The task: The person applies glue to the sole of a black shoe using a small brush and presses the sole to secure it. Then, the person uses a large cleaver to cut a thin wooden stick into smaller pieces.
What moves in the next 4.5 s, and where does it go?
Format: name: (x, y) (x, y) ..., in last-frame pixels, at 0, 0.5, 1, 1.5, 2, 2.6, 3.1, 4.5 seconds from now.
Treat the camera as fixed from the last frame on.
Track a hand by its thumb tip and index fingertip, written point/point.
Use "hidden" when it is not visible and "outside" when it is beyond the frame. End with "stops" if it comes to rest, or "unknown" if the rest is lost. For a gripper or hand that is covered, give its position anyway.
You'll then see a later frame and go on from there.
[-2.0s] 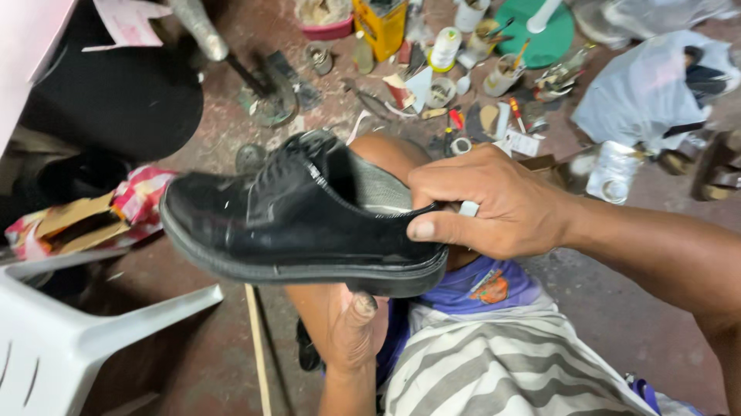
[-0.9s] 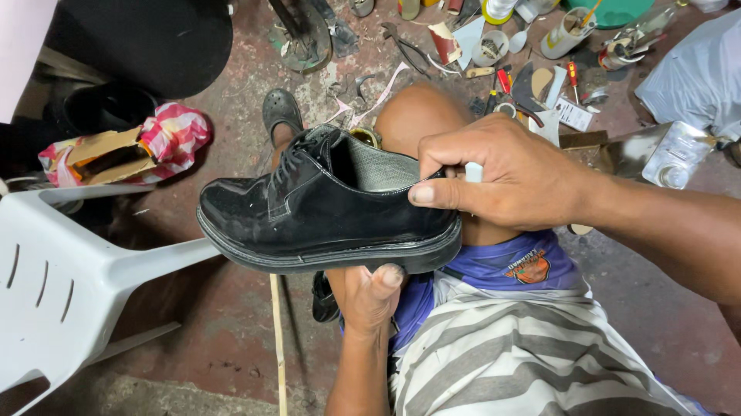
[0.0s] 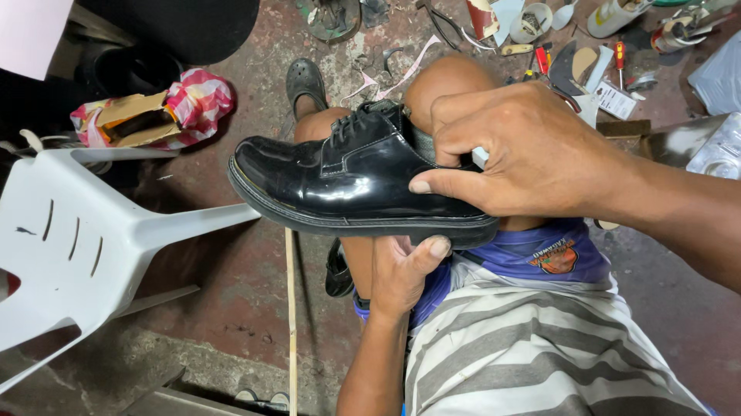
black lace-up dress shoe: (359, 183) (343, 186) (332, 211) (371, 232) (368, 221) (361, 211) (335, 223) (340, 212)
white plastic glue applicator: (479, 156) (484, 171) (524, 164) (484, 186) (454, 171) (429, 172) (481, 89) (385, 103)
left hand: (443, 242)/(433, 197) (442, 248)/(418, 194) (414, 253)/(402, 220) (463, 276)/(452, 249) (390, 260)/(342, 211) (354, 228)/(333, 226) (333, 220)/(321, 226) (341, 200)/(322, 213)
right hand: (426, 189)/(468, 174) (427, 194)/(464, 180) (445, 213)/(457, 156) (438, 234)/(425, 156) (419, 227)/(386, 149) (397, 220)/(356, 148) (490, 7)/(467, 94) (388, 119)/(387, 102)

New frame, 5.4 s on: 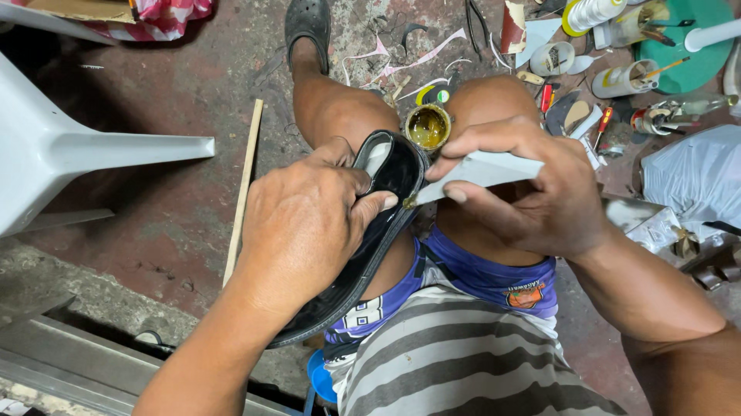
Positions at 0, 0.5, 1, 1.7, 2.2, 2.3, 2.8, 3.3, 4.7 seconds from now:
black lace-up dress shoe: (368, 237) (370, 237) (367, 245) (366, 239) (367, 238) (369, 238) (361, 241) (357, 247) (358, 239)
white plastic glue applicator: (477, 173) (444, 196) (429, 214) (462, 186) (598, 100) (513, 116) (513, 104) (475, 187) (461, 188)
left hand: (392, 200)/(366, 193) (393, 197)/(365, 191) (389, 194)/(363, 190) (396, 197)/(364, 185) (386, 210)/(357, 201) (384, 212)/(352, 205) (383, 210)/(356, 199) (383, 214)/(350, 204) (382, 207)/(351, 191)
right hand: (450, 186)/(461, 144) (424, 210)/(426, 168) (411, 228)/(410, 190) (440, 188)/(454, 159) (562, 108)/(584, 71) (503, 124)/(520, 88) (517, 104)/(514, 78) (456, 193)/(464, 150) (462, 182)/(471, 157)

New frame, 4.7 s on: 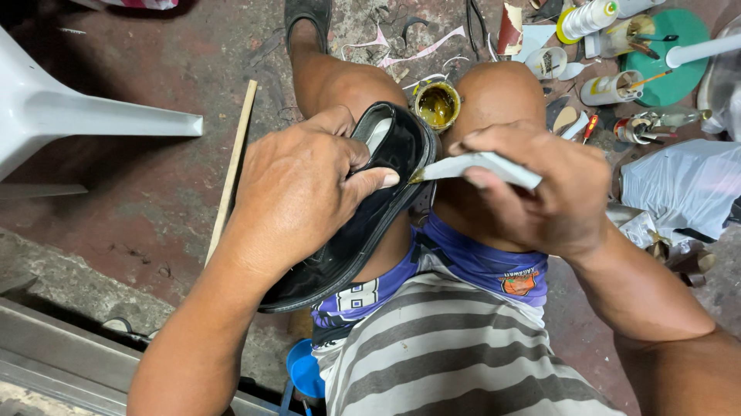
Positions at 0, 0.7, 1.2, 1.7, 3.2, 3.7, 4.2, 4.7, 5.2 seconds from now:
black lace-up dress shoe: (365, 214) (364, 211) (354, 214) (354, 210) (322, 217) (333, 204) (325, 199) (119, 186) (224, 129)
white plastic glue applicator: (475, 166) (545, 96) (414, 238) (396, 266) (494, 157) (490, 167) (465, 177) (642, 88) (579, 176)
left hand: (393, 182)/(360, 165) (385, 184)/(353, 176) (378, 179)/(342, 176) (378, 177)/(342, 172) (389, 248)/(383, 227) (400, 246)/(397, 224) (408, 246)/(403, 223) (186, 155)/(151, 171) (234, 117)/(216, 124)
right hand: (476, 161)/(488, 135) (532, 130)/(522, 95) (432, 238)/(428, 212) (426, 270)/(412, 247) (507, 195)/(478, 180) (460, 207)/(459, 179) (444, 209)/(451, 178) (611, 110)/(606, 108) (539, 198)/(545, 183)

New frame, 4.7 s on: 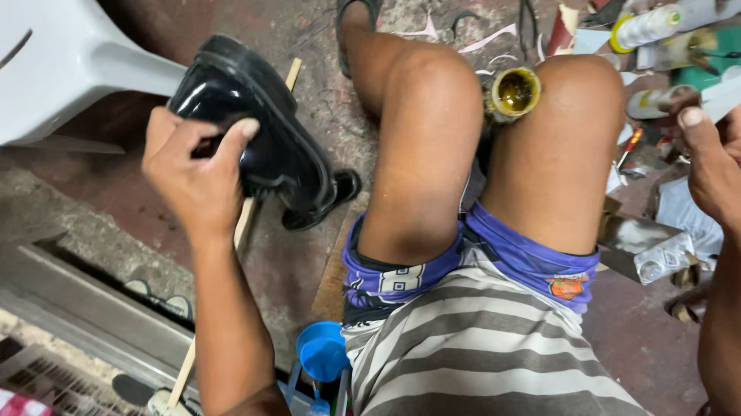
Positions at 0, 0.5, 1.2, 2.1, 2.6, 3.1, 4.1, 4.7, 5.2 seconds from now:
black lace-up dress shoe: (261, 127) (285, 108) (311, 68) stops
white plastic glue applicator: (722, 95) (631, 183) (569, 243) (552, 249) (552, 249) hidden hidden hidden hidden
small jar of amber glue: (514, 94) (514, 94) (514, 94) (514, 94) (514, 94) (514, 94) (514, 94) (514, 94) (488, 121)
long thin wooden stick: (242, 228) (242, 228) (272, 157) (228, 68) (123, 100) (112, 128) (336, 2) (230, 86) (246, 102)
large steel cleaver: hidden hidden hidden hidden hidden (565, 208) (638, 205) (709, 130) (471, 24)
left hand: (257, 121)/(223, 134) (283, 95)/(266, 100) (267, 232)/(249, 240) (211, 175)/(215, 182) (8, 42)/(39, 42) outside (290, 152)/(308, 174) (253, 219)/(268, 227) (263, 215)/(278, 209)
right hand: (682, 116)/(674, 113) (577, 204)/(584, 190) (547, 241)/(552, 260) (563, 231)/(593, 234) (562, 177)/(577, 183) (560, 228)/(570, 237) (607, 222)/(599, 233) (664, 124)/(656, 141) (489, 122)/(518, 68)

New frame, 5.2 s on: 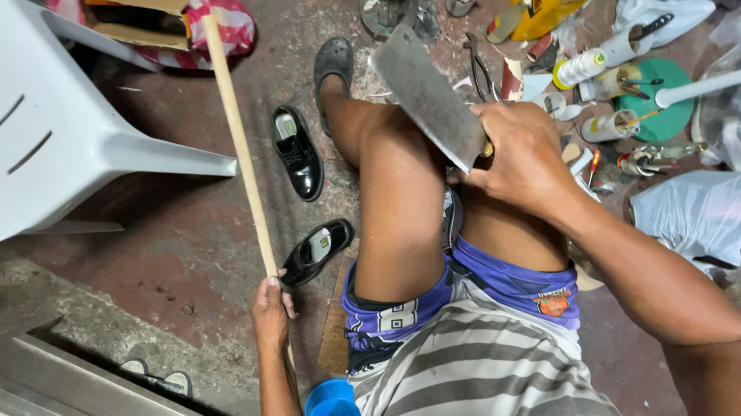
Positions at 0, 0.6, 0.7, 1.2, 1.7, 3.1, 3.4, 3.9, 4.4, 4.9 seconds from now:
small jar of amber glue: (461, 173) (467, 59) (455, 68) hidden hidden (456, 46) stops
long thin wooden stick: (249, 185) (256, 175) (256, 189) (260, 247) (269, 190) (347, 10) (342, 14) (343, 21) (342, 10) (343, 10)
large steel cleaver: (431, 102) outside (415, 3) (410, 80) (415, 91) outside outside outside outside outside
left hand: (272, 280)/(286, 272) (261, 277)/(273, 280) (254, 278)/(265, 283) (255, 269)/(244, 266) (270, 231)/(260, 233) outside outside/(361, 2) outside/(364, 4) outside outside
right hand: (462, 175)/(476, 131) (473, 67)/(489, 30) (455, 74)/(469, 39) (428, 106)/(436, 91) (430, 118)/(435, 94) outside outside outside outside outside

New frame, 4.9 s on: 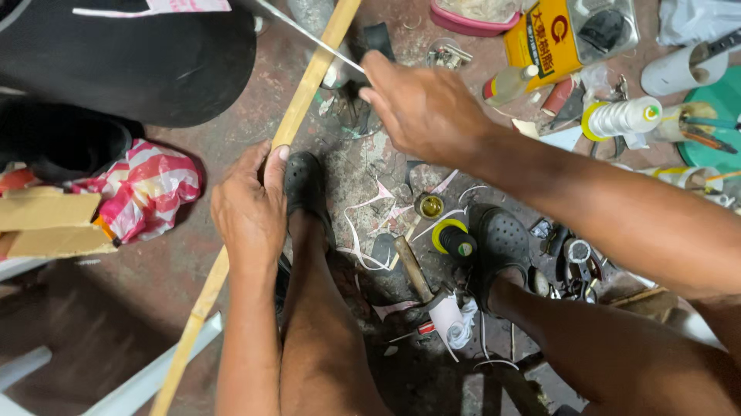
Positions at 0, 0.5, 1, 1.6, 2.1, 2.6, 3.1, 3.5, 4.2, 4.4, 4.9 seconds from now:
long thin wooden stick: (261, 191) (352, 161) (379, 187) (370, 214) (244, 292) (245, 335) hidden hidden hidden hidden hidden
large steel cleaver: (315, 42) (539, 63) (464, 28) (416, 34) (334, 29) (320, 94) (270, 91) (398, 25) (333, 15) (314, 8) (245, 36)
short wooden stick piece: hidden hidden hidden hidden (422, 93) (417, 145) (393, 139) (328, 97) (334, 70) (333, 72) (335, 62)
left hand: (280, 148)/(265, 141) (328, 211)/(322, 219) (351, 226)/(334, 234) (341, 255)/(323, 260) (234, 348)/(233, 342) (221, 332)/(197, 319) (409, 145)/(387, 116) (324, 103)/(313, 103) (332, 73)/(321, 68) (332, 72)/(320, 68) (331, 79)/(320, 62)
right hand: (361, 90)/(376, 78) (549, 9)/outside (449, 60)/(461, 34) (407, 100)/(421, 79) (390, 125)/(395, 109) (393, 179)/(403, 137) (370, 174)/(377, 122) (440, 119)/(453, 97) (404, 120)/(413, 69) (395, 119)/(402, 70) (383, 129)/(380, 85)

